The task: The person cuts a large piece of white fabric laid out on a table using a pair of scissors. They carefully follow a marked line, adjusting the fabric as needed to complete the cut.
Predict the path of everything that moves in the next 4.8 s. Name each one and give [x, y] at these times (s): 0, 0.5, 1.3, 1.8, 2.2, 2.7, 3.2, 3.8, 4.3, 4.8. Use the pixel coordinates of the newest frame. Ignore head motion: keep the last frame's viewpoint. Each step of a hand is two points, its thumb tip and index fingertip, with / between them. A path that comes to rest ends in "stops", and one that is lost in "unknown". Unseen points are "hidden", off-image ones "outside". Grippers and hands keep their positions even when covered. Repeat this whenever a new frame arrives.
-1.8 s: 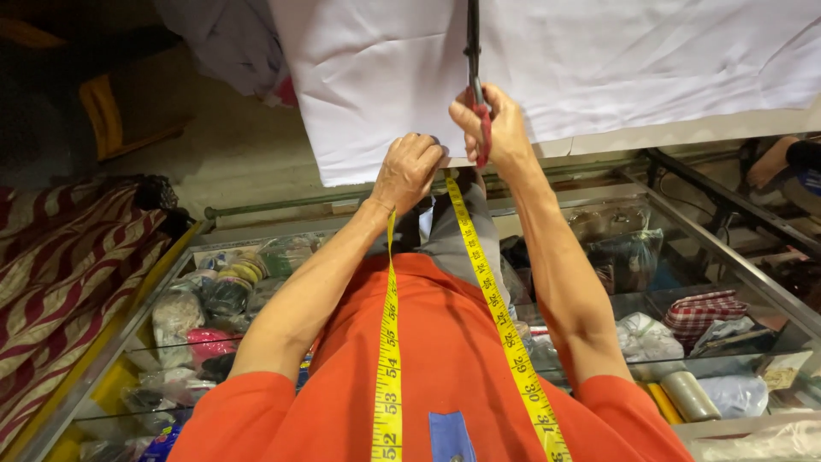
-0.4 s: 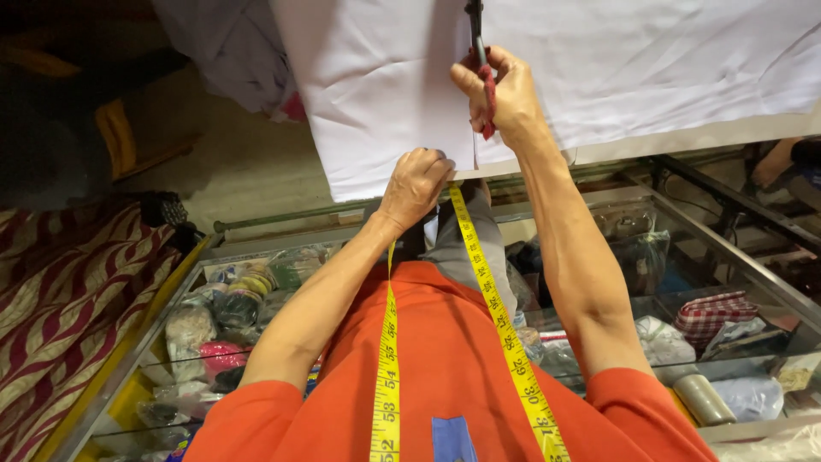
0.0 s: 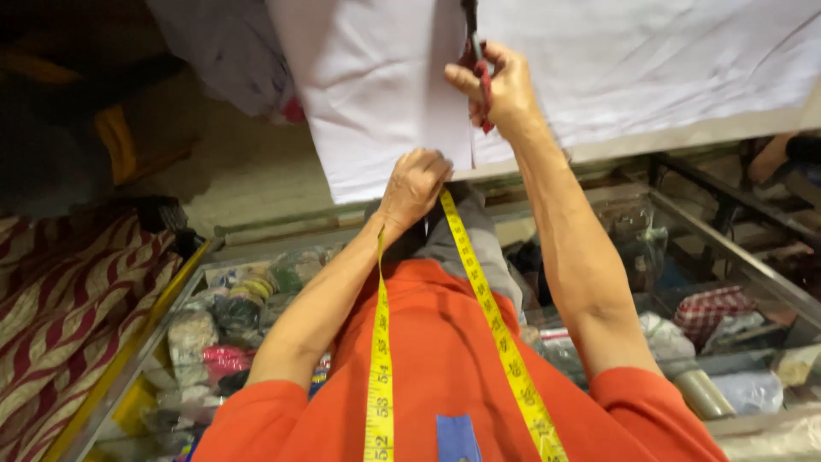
red-handled tailor's scissors: [477, 54] [480, 133] [404, 197] [397, 183] [379, 155] [363, 142] [368, 140] [367, 133] [387, 102] [391, 89]
large white fabric: [526, 77] [524, 54] [516, 63] [465, 23] outside outside outside outside stops
left hand: [447, 166]/[447, 166] [329, 125]/[336, 120] outside outside outside outside outside outside/[465, 11] [478, 11]/[453, 10] [474, 12]/[448, 10]
right hand: [442, 68]/[465, 68] [463, 167]/[473, 154] [375, 230]/[384, 223] [362, 220]/[370, 213] [334, 186]/[345, 180] [316, 168]/[326, 165] [320, 164]/[331, 164] [322, 156]/[330, 152] [342, 121]/[344, 121] [339, 103]/[345, 100]

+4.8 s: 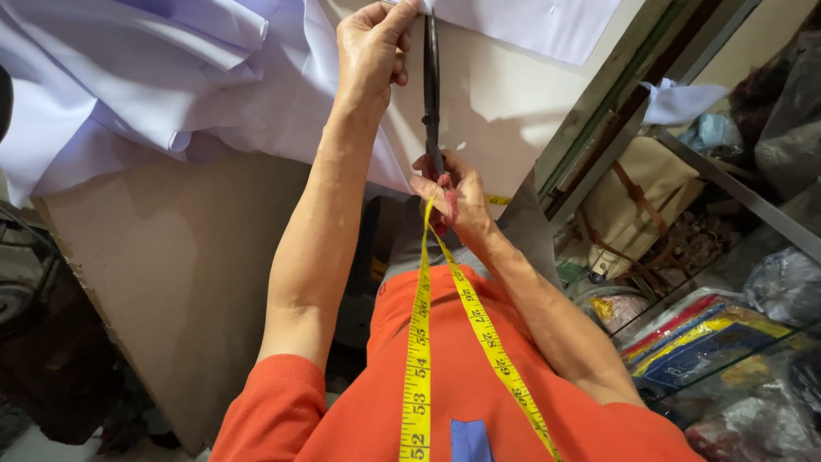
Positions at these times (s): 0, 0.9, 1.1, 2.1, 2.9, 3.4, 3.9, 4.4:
red-handled tailor's scissors: [432, 126] [423, 123] [423, 122] [429, 123] [467, 135] [468, 134] [457, 136] [450, 130]
left hand: outside/[400, 31] [417, 3]/[408, 30] [417, 4]/[404, 32] [440, 38]/[426, 75] [439, 23]/[436, 37] [448, 11]/[435, 37] stops
right hand: [412, 180]/[417, 170] [396, 178]/[412, 170] [396, 176]/[412, 171] [403, 176]/[417, 175] [457, 176]/[445, 174] [451, 187]/[448, 178] [436, 189]/[441, 181] [425, 184]/[435, 174]

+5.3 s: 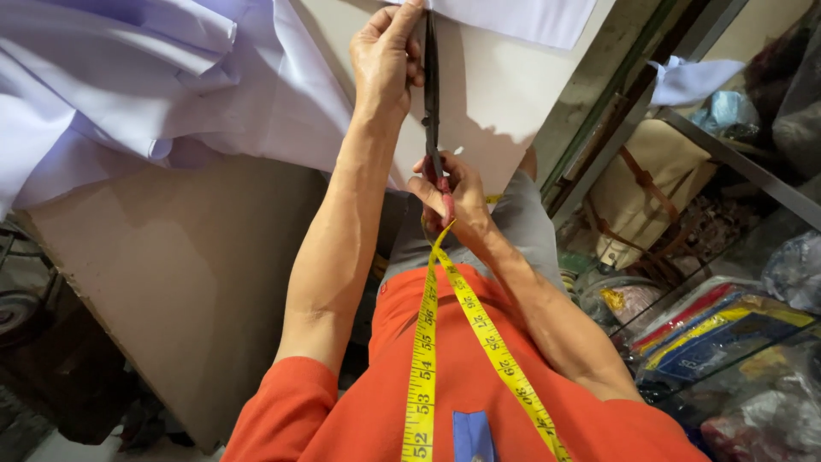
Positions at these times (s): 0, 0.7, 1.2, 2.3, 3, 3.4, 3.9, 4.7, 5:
red-handled tailor's scissors: [431, 124] [511, 156] [516, 145] [502, 142] [727, 55] outside outside hidden hidden
large white fabric: [250, 67] [304, 17] [318, 15] [310, 24] outside outside outside outside outside
left hand: [416, 0]/[412, 29] [533, 22]/[505, 63] [536, 23]/[504, 67] [534, 27]/[508, 68] [523, 23]/[517, 54] [519, 29]/[517, 55] outside outside outside
right hand: [409, 182]/[418, 175] [484, 204]/[489, 197] [487, 195]/[491, 188] [469, 192]/[478, 188] [679, 113]/[676, 115] outside outside unknown

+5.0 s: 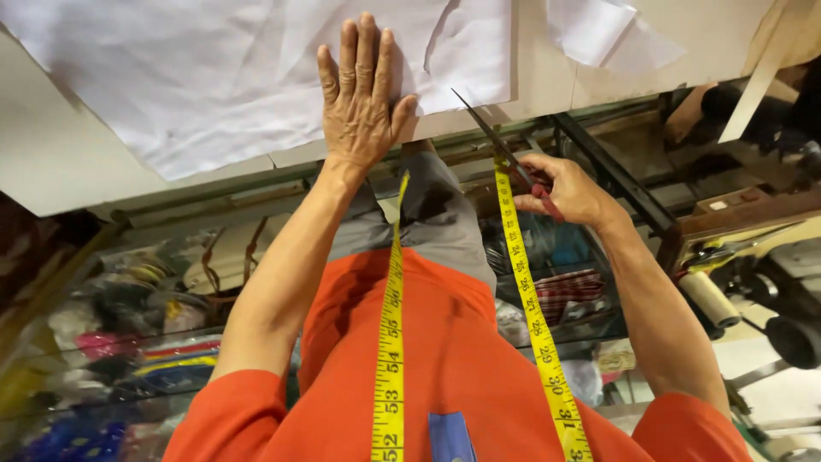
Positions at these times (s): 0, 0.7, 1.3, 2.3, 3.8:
red-handled tailor's scissors: [505, 154] [517, 146] [500, 137] [492, 135] [480, 136]
large white fabric: [257, 71] [257, 71] [257, 71] [257, 71] [238, 58]
left hand: [419, 96]/[387, 34] [427, 101]/[388, 34] [424, 99]/[388, 33] [423, 98]/[387, 33] [412, 91]/[419, 81]
right hand: [509, 203]/[506, 175] [519, 193]/[529, 167] [506, 189]/[516, 155] [494, 190]/[508, 166] [486, 189]/[493, 172]

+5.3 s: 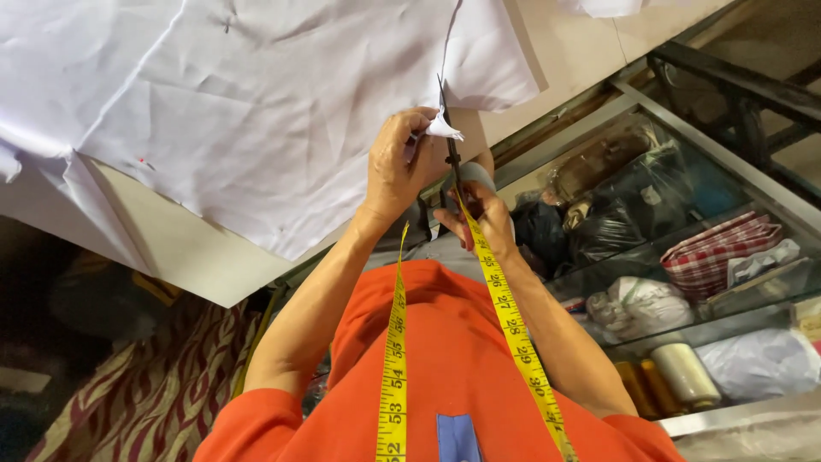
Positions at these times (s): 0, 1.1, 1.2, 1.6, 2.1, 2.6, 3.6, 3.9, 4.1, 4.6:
red-handled tailor's scissors: [453, 157] [440, 143] [438, 137] [432, 130] [430, 108] [435, 90] [444, 61] [443, 56] [445, 54] [464, 54]
large white fabric: [244, 109] [219, 80] [216, 78] [206, 65] [194, 52] [194, 52] [194, 52] [194, 52] [194, 52] [203, 42]
left hand: [429, 133]/[427, 128] [408, 121]/[407, 114] [406, 122]/[404, 113] [389, 110]/[388, 103] [386, 58]/[396, 28] outside outside outside outside outside
right hand: [443, 213]/[449, 195] [415, 193]/[429, 183] [411, 186]/[426, 173] [401, 181]/[419, 169] [398, 157]/[416, 157] [402, 143]/[418, 139] [397, 116]/[424, 118] [395, 113]/[420, 107] [397, 110]/[424, 114] [459, 107]/[449, 111]

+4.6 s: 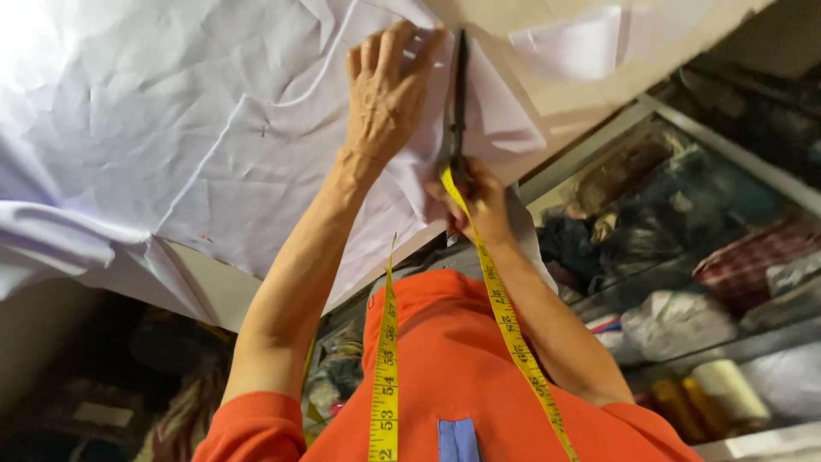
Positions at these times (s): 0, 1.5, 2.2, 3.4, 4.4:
red-handled tailor's scissors: [458, 128] [525, 125] [517, 102] [532, 107] [524, 101]
large white fabric: [244, 151] [266, 158] [266, 162] stops
left hand: [424, 63]/[441, 31] [408, 39]/[422, 40] [419, 50]/[422, 46] [412, 65]/[405, 33] [412, 62]/[402, 34]
right hand: [459, 173]/[450, 176] [554, 185]/[542, 169] [553, 150]/[545, 157] [572, 163]/[556, 157] [570, 153]/[541, 158]

